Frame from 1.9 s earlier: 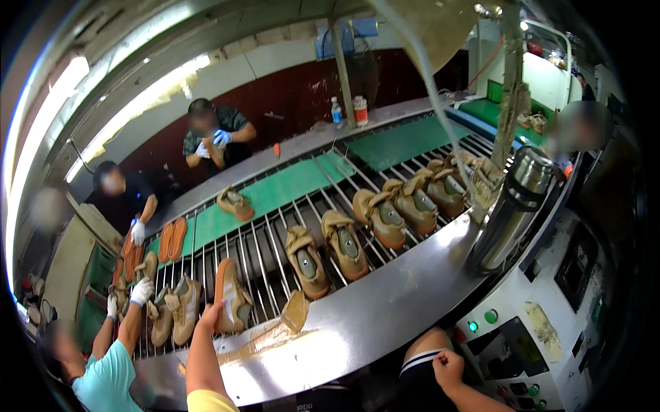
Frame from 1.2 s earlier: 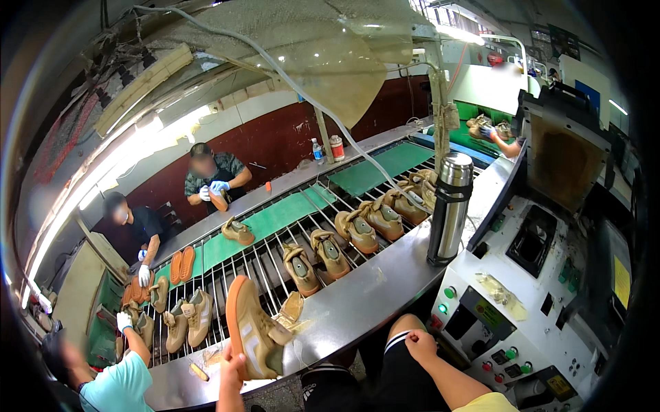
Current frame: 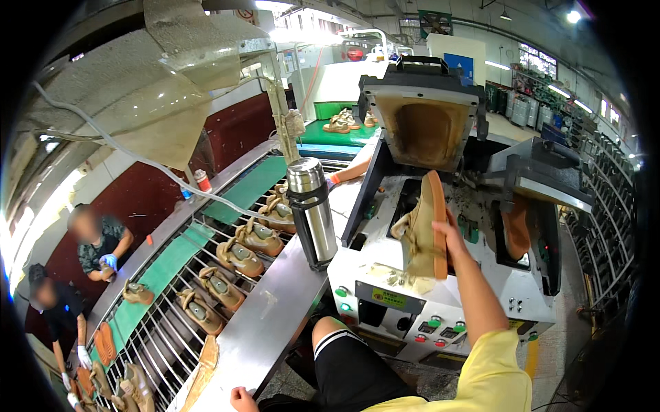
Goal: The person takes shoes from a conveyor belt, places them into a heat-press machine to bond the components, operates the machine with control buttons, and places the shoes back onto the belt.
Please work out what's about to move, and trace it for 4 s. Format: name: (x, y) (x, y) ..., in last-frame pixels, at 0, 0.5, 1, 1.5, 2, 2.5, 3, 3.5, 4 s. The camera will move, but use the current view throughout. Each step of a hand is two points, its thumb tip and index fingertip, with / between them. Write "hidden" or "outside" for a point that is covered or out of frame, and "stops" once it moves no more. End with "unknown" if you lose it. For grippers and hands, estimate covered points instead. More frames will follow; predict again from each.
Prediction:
tan sneaker with gum sole: (425, 229) (420, 206) (414, 204) (417, 214) (417, 214) hidden hidden hidden hidden
tan sneaker with gum sole: (516, 227) (516, 227) (516, 227) (514, 225) (516, 224) (530, 242) (339, 295) (188, 319) (199, 318)
left hand: (243, 389)/(247, 389) (234, 393)/(240, 397) (244, 378)/(244, 378) (346, 304)/(349, 300) (241, 385)/(243, 385) (255, 375)/(257, 376) (283, 341)/(302, 319) (180, 321)/(180, 320) (197, 309)/(187, 315)
right hand: (435, 225)/(441, 210) (412, 200)/(432, 187) (407, 222)/(419, 210) (514, 232)/(528, 220) (512, 231)/(531, 215) (504, 253)/(528, 240) (358, 334)/(346, 301) (317, 341)/(319, 338) (315, 335)/(319, 335)

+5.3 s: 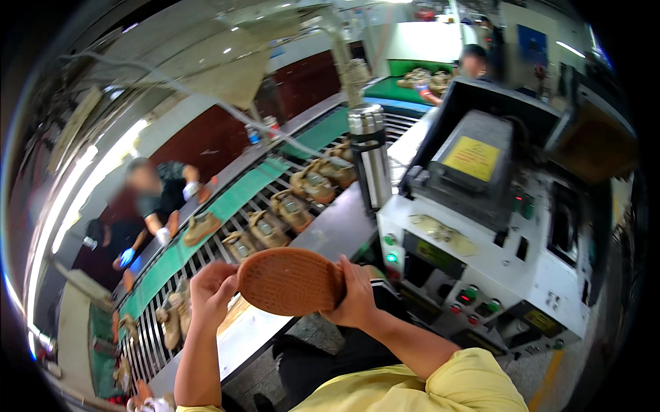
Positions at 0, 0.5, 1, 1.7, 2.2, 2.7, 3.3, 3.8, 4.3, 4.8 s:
tan sneaker with gum sole: (469, 170) (469, 170) (469, 170) (469, 170) (469, 170) (469, 170) (469, 170) (478, 166) (481, 158) (486, 186)
tan sneaker with gum sole: (291, 281) (564, 253) (575, 198) (571, 217) (574, 221) (574, 221) hidden hidden hidden hidden
left hand: (236, 275)/(237, 272) (285, 277)/(286, 284) (300, 278)/(299, 284) (297, 278)/(298, 282) (471, 341)/(468, 342) (434, 293)/(435, 294) (299, 275)/(299, 281) (303, 279)/(303, 285) (307, 279)/(308, 285) (297, 275)/(299, 277)
right hand: (322, 300)/(343, 254) (556, 277)/(579, 255) (574, 196)/(589, 188) (566, 214)/(583, 211) (565, 352)/(560, 357) (498, 349)/(498, 352) (457, 203)/(468, 185) (469, 167)/(499, 160) (472, 159)/(502, 154) (472, 203)/(495, 194)

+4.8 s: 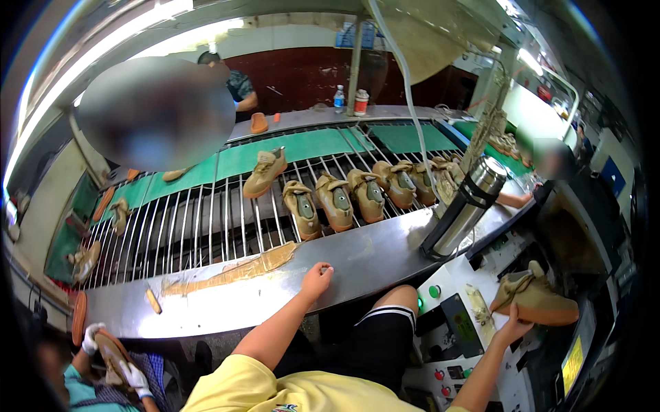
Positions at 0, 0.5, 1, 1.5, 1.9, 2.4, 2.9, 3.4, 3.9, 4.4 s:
tan sneaker with gum sole: (534, 299) (332, 286) (224, 230) (235, 224) stops
tan sneaker with gum sole: (265, 172) (265, 172) (265, 172) (265, 172) (265, 172) (270, 171) (269, 162) (279, 291) (278, 297) (316, 274)
left hand: (330, 269)/(329, 271) (308, 310)/(322, 283) (220, 229)/(217, 226) (234, 226)/(219, 220) (254, 206)/(256, 216) (256, 186)/(254, 195) (254, 158)/(243, 162) (219, 298)/(229, 297) (236, 308)/(230, 305) (302, 294)/(293, 256)
right hand: (517, 304)/(533, 307) (348, 313)/(351, 288) (382, 326)/(386, 320) (392, 333)/(394, 335) (400, 337)/(400, 341) (403, 339)/(404, 341) (385, 335)/(388, 336) (331, 283)/(317, 284) (331, 303)/(332, 294) (364, 286)/(357, 280)

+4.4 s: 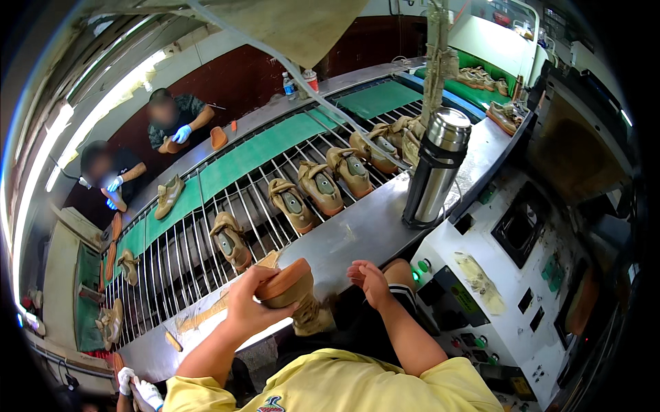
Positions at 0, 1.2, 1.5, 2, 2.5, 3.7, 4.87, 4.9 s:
tan sneaker with gum sole: (581, 304) (581, 304) (581, 304) (581, 304) (581, 304) (572, 326) (264, 217) (265, 218)
tan sneaker with gum sole: (292, 294) (540, 220) (535, 221) (531, 220) (530, 219) hidden hidden hidden
left hand: (295, 304)/(275, 274) (315, 268)/(315, 271) (316, 272)/(315, 274) (317, 269)/(315, 271) (386, 267)/(393, 272) (384, 301)/(395, 298) (273, 214)/(261, 218) (274, 217)/(260, 219)
right hand: (361, 268)/(354, 264) (545, 210)/(555, 202) (529, 209)/(548, 203) (524, 211)/(544, 211) (554, 288)/(568, 281) (555, 346)/(567, 332) (391, 329)/(395, 334) (390, 329)/(394, 333)

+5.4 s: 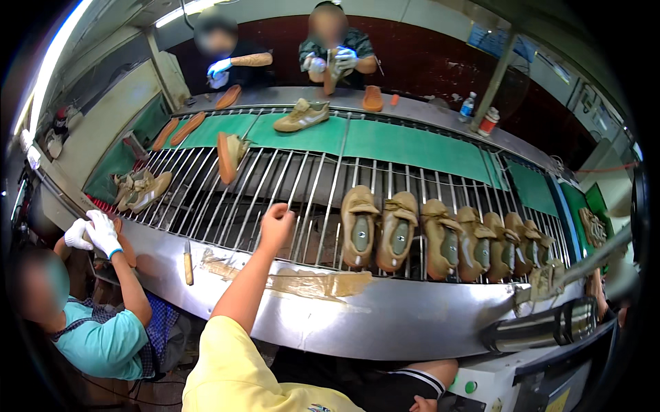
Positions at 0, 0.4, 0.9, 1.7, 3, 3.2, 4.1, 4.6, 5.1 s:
tan sneaker with gum sole: (231, 157) (230, 157) (227, 170) outside outside outside outside hidden hidden
left hand: (291, 214)/(288, 207) (239, 178)/(216, 167) (219, 178)/(220, 177) (333, 348)/(351, 350) (339, 399)/(343, 395) (345, 405)/(343, 403) (379, 332)/(381, 331) (366, 321)/(366, 320) (374, 326)/(375, 326)
right hand: (415, 397)/(412, 409) (421, 392)/(417, 405) (416, 385)/(410, 400) (422, 404)/(414, 396) (392, 410)/(379, 397) (382, 408)/(361, 397) outside unknown

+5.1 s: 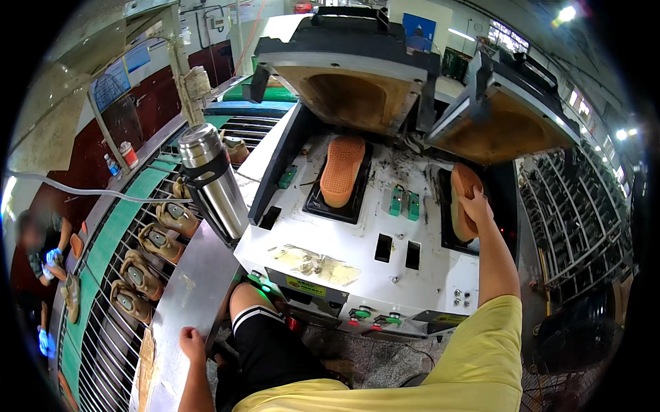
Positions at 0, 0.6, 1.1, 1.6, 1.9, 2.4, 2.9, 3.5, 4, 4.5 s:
tan sneaker with gum sole: (341, 171) (341, 171) (341, 171) hidden hidden hidden (151, 388) (118, 325) (121, 329) (121, 329)
left hand: (193, 331)/(195, 330) (396, 326)/(397, 326) (232, 345)/(233, 343) (182, 379)/(184, 382) (180, 380)/(183, 382) (198, 353)/(196, 340) (157, 393)/(156, 380) (126, 314)/(118, 324) (122, 378)/(111, 382) (114, 409)/(96, 406)
right hand: (461, 196)/(476, 185) (497, 327)/(494, 324) (337, 284)/(347, 278) unknown

